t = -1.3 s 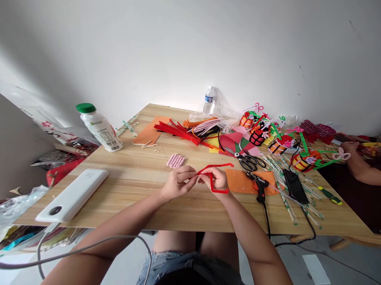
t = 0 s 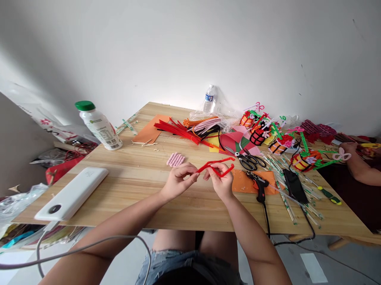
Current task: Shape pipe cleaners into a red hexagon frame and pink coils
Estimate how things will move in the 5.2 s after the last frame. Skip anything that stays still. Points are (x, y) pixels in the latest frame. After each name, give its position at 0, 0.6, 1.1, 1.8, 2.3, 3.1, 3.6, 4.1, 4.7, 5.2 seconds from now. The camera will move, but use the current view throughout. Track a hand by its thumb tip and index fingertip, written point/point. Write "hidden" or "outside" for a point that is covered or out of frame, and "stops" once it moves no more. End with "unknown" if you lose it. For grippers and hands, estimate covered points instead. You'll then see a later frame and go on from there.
red pipe cleaner: (211, 166) (209, 171) (209, 168) (207, 172) (209, 174) (198, 172) (201, 177) (200, 168) stops
left hand: (199, 176)/(200, 175) (195, 166)/(196, 168) (197, 170)/(198, 170) (202, 174)/(204, 177) (204, 179)/(209, 182) (196, 172)/(199, 172) (199, 175)/(204, 172) (199, 171)/(205, 173) (200, 174)/(204, 170) (196, 167)/(198, 171)
right hand: (209, 169)/(212, 167) (202, 175)/(202, 176) (199, 176)/(200, 177) (202, 176)/(203, 174) (201, 173)/(204, 169) (206, 168)/(204, 175) (202, 171)/(201, 171) (203, 173)/(198, 172) (202, 175)/(198, 174) (201, 173)/(201, 171)

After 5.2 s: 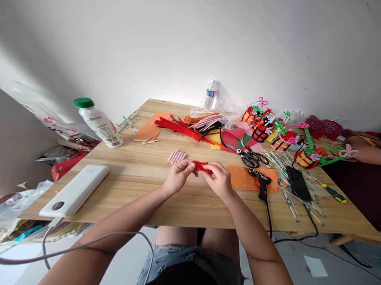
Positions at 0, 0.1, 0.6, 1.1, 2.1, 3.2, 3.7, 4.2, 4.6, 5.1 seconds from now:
red pipe cleaner: (201, 166) (201, 166) (200, 166) (200, 166) (198, 169) (202, 173) (204, 173) (199, 169) (201, 170) (202, 174)
left hand: (196, 164)/(199, 168) (196, 164)/(198, 168) (196, 163)/(197, 169) (198, 168)/(198, 174) (197, 167)/(200, 171) (196, 165)/(200, 165) (197, 167)/(200, 165) (199, 168)/(201, 170) (200, 168)/(200, 174) (205, 176)/(199, 178)
right hand: (202, 171)/(202, 168) (202, 171)/(201, 167) (204, 172)/(199, 171) (203, 174)/(199, 174) (202, 176)/(200, 179) (204, 168)/(202, 175) (205, 169)/(204, 175) (203, 173)/(201, 173) (205, 175)/(202, 173) (210, 175)/(208, 175)

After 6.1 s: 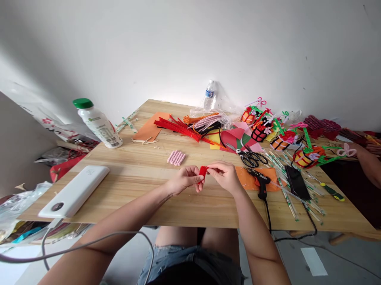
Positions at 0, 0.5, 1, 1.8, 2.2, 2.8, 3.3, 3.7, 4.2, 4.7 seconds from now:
red pipe cleaner: (202, 173) (202, 170) (202, 170) (203, 173) (206, 176) (196, 163) (198, 166) (201, 166) (203, 164) (207, 150)
left hand: (205, 177)/(199, 178) (205, 173)/(204, 176) (203, 174)/(205, 178) (205, 176)/(205, 182) (205, 176)/(207, 181) (198, 165)/(200, 167) (199, 169)/(200, 175) (200, 169)/(203, 169) (200, 166)/(198, 169) (184, 150)/(180, 151)
right hand: (208, 169)/(205, 169) (205, 166)/(202, 168) (203, 166)/(200, 167) (204, 167)/(199, 172) (205, 166)/(201, 172) (200, 170)/(200, 172) (201, 172)/(200, 175) (206, 169)/(204, 171) (211, 168)/(209, 170) (236, 156)/(236, 157)

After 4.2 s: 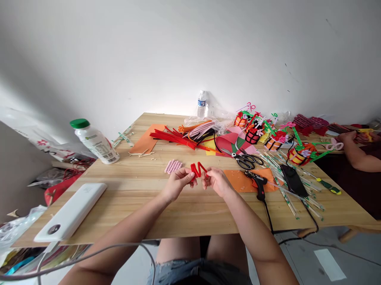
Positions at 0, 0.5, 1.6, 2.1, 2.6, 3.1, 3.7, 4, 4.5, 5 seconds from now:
red pipe cleaner: (198, 171) (202, 156) (195, 174) (193, 178) (199, 176) (199, 173) (201, 170) (202, 168) (201, 175) (191, 168)
left hand: (195, 173)/(194, 176) (179, 159)/(176, 160) (191, 180)/(193, 186) (194, 177)/(194, 184) (199, 178)/(197, 179) (196, 175)/(198, 175) (195, 174)/(190, 175) (192, 172)/(189, 173) (200, 184)/(199, 185) (195, 173)/(193, 176)
right hand: (206, 174)/(205, 176) (230, 160)/(230, 161) (212, 166)/(212, 165) (202, 175)/(197, 176) (205, 169)/(199, 177) (206, 168)/(199, 173) (207, 167)/(202, 171) (209, 167)/(206, 174) (205, 168)/(202, 175) (201, 178)/(199, 170)

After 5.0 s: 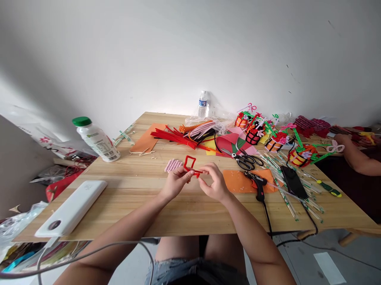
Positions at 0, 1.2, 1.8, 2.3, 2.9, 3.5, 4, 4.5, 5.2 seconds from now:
red pipe cleaner: (191, 167) (192, 165) (196, 164) (196, 168) (193, 171) (198, 185) (192, 179) (195, 183) (188, 188)
left hand: (195, 172)/(193, 175) (192, 170)/(191, 171) (191, 172)/(193, 172) (196, 178)/(197, 174) (193, 184)/(196, 182) (194, 170)/(199, 185) (195, 171)/(194, 171) (197, 177)/(198, 177) (190, 168)/(192, 169)
right hand: (201, 178)/(199, 169) (197, 177)/(196, 179) (199, 171)/(201, 176) (203, 170)/(203, 173) (205, 171)/(208, 175) (204, 180)/(204, 182) (203, 180)/(201, 177) (201, 176)/(197, 180) (195, 183)/(196, 191)

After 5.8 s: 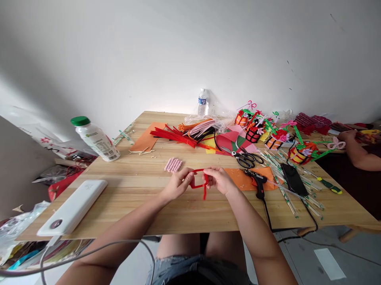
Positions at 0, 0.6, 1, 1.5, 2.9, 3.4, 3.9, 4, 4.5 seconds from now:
red pipe cleaner: (199, 179) (200, 179) (197, 180) (193, 188) (204, 179) (201, 185) (199, 186) (198, 186) (198, 189)
right hand: (204, 170)/(204, 175) (203, 169)/(202, 170) (203, 170)/(201, 171) (200, 176)/(197, 175) (207, 169)/(203, 166) (201, 171)/(196, 169) (199, 174)/(196, 173) (198, 175)/(195, 174) (199, 176)/(194, 176)

